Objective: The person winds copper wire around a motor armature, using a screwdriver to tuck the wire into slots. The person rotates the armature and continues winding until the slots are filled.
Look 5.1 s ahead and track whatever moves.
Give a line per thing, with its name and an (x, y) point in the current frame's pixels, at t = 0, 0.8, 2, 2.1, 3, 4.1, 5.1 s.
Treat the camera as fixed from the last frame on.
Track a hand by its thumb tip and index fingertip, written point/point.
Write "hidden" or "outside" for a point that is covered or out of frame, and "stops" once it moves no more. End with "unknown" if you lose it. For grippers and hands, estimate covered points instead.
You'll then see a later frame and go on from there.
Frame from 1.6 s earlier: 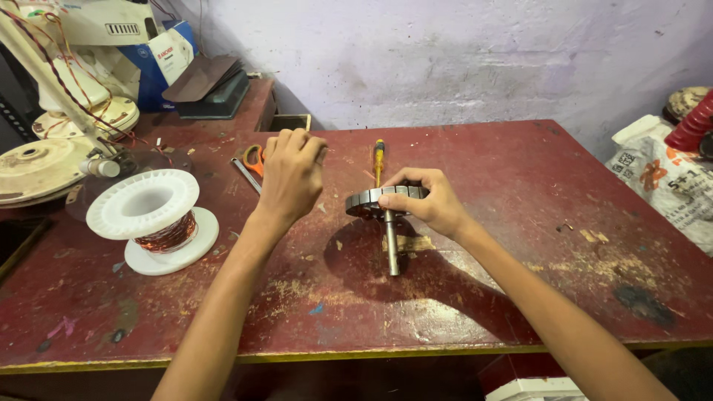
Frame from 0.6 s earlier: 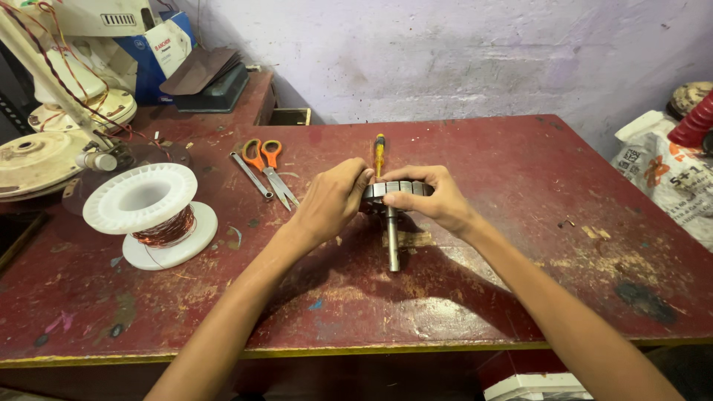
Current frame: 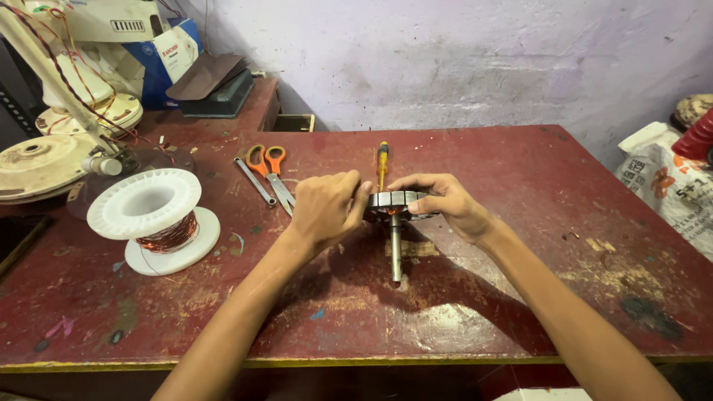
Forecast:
thin copper wire strand: hidden (390, 212) (396, 213) (397, 213) (410, 244) (359, 266) (370, 269)
left hand: (369, 184)/(351, 195) (374, 186)/(358, 197) (394, 214)/(376, 222) (397, 223)/(378, 231) (445, 291)/(410, 288) (385, 200)/(378, 202) (388, 206)/(377, 202)
right hand: (412, 210)/(391, 191) (412, 210)/(395, 191) (411, 206)/(402, 188) (411, 207)/(402, 189) (414, 209)/(404, 189) (439, 196)/(442, 196) (392, 261)/(380, 253)

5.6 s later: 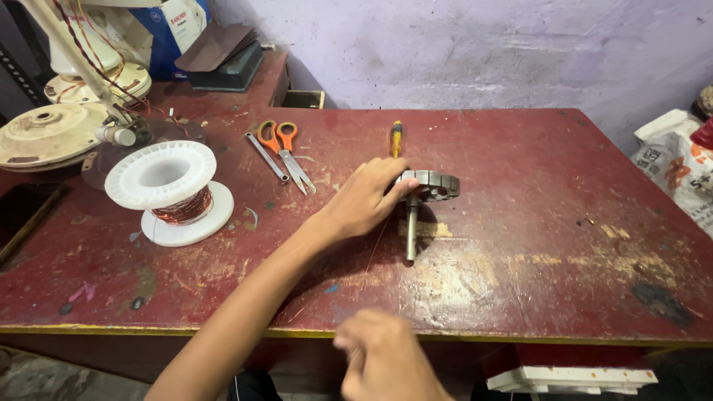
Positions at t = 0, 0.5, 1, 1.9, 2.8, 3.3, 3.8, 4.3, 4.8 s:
thin copper wire strand: (378, 242) (378, 242) (375, 243) (367, 241) (365, 239) (367, 234) (367, 237) (364, 240) (361, 249)
left hand: (413, 182)/(402, 179) (387, 153)/(406, 169) (389, 156)/(401, 173) (394, 158)/(406, 176) (395, 160)/(407, 176) (394, 160)/(408, 175) (393, 165)/(411, 170) (420, 195)/(413, 165) (410, 196)/(407, 162)
right hand: (364, 339)/(349, 334) (410, 210)/(415, 163) (406, 188)/(408, 164) (403, 191)/(406, 175) (405, 190)/(405, 185) (405, 178)/(405, 173) (407, 173)/(410, 165) (412, 172)/(411, 163) (416, 197)/(417, 163)

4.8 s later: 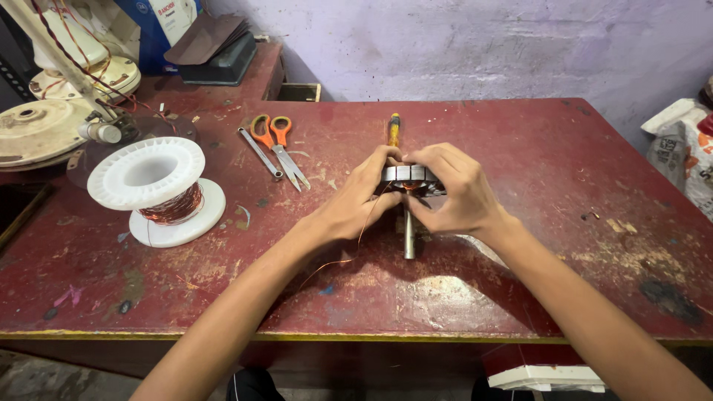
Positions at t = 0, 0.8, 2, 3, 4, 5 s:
yellow-handled screwdriver: (393, 140) (393, 140) (486, 92) (481, 177) (441, 180) (457, 180)
left hand: (402, 195)/(399, 159) (386, 177)/(395, 167) (387, 190)/(390, 173) (410, 194)/(405, 162) (412, 194)/(414, 157) (419, 190)/(409, 160)
right hand: (409, 196)/(409, 161) (416, 196)/(408, 167) (456, 90)/(454, 97) (426, 178)/(441, 173) (414, 181)/(419, 183) (416, 180)/(425, 181)

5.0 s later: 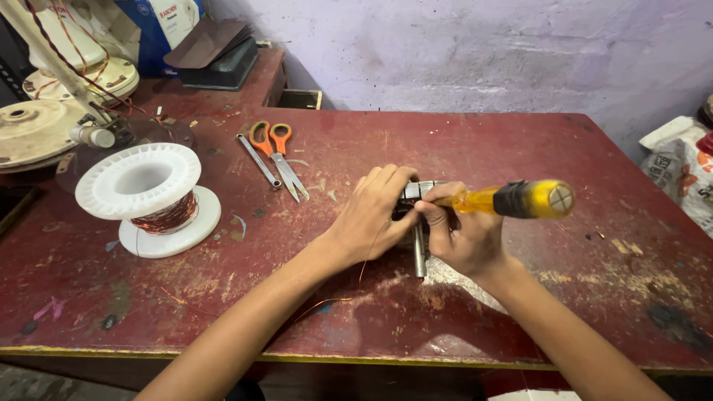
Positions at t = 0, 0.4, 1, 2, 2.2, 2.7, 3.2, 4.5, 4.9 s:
yellow-handled screwdriver: (466, 202) (535, 102) (520, 115) (503, 108) (501, 108) (502, 104) (468, 120) (486, 97) (477, 107)
right hand: (422, 199)/(431, 200) (460, 110)/(466, 129) (456, 133)/(452, 147) (446, 139)/(448, 158) (446, 136)/(450, 157) (447, 137)/(453, 155) (421, 149)/(437, 165) (432, 135)/(435, 157) (427, 144)/(432, 164)

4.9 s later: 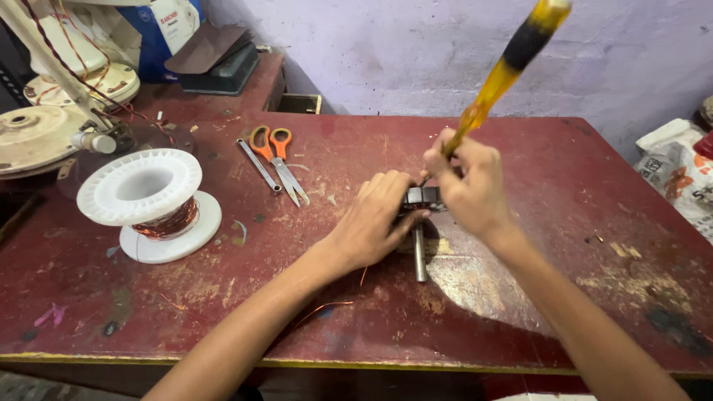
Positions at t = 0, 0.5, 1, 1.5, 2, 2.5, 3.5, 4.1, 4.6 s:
yellow-handled screwdriver: (475, 115) (468, 138) (481, 137) (488, 125) (472, 144) (494, 113) (436, 166) stops
left hand: (422, 215)/(415, 185) (420, 217)/(413, 184) (423, 216)/(413, 187) (422, 216)/(414, 187) (423, 215)/(417, 179) (424, 216)/(410, 184) (399, 217)/(408, 181) (399, 216)/(403, 188) (395, 222)/(404, 178)
right hand: (425, 151)/(430, 171) (419, 162)/(429, 180) (423, 158)/(430, 178) (429, 153)/(433, 172) (424, 162)/(431, 180) (476, 143)/(481, 159) (466, 195)/(493, 208) (430, 184)/(431, 169) (416, 214)/(400, 181)

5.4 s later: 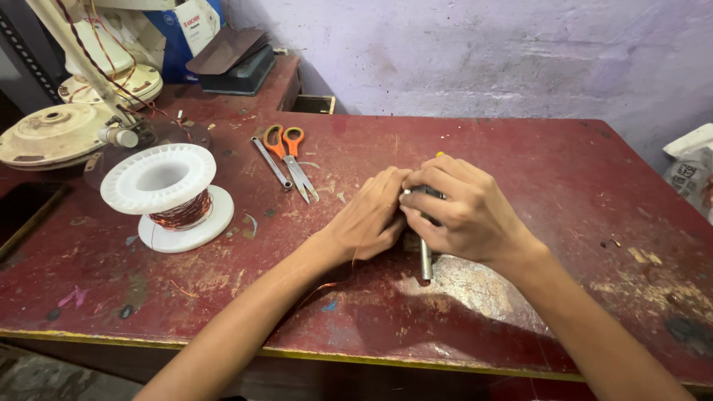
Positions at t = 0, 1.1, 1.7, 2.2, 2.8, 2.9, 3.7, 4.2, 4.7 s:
thin copper wire strand: (354, 260) hidden (381, 262) (361, 272) (356, 274) (356, 268) (362, 259) (361, 254) (372, 240)
left hand: (399, 216)/(410, 181) (408, 206)/(411, 172) (408, 210)/(411, 183) (403, 216)/(409, 182) (402, 215)/(405, 186) (404, 213)/(407, 183) (412, 209)/(402, 193) (412, 206)/(410, 183) (427, 206)/(421, 181)
right hand: (410, 209)/(411, 200) (377, 308)/(357, 287) (426, 213)/(407, 186) (413, 207)/(409, 190) (433, 204)/(418, 195) (433, 204)/(417, 192) (441, 197)/(421, 189) (439, 185)/(419, 179) (429, 173)/(431, 169)

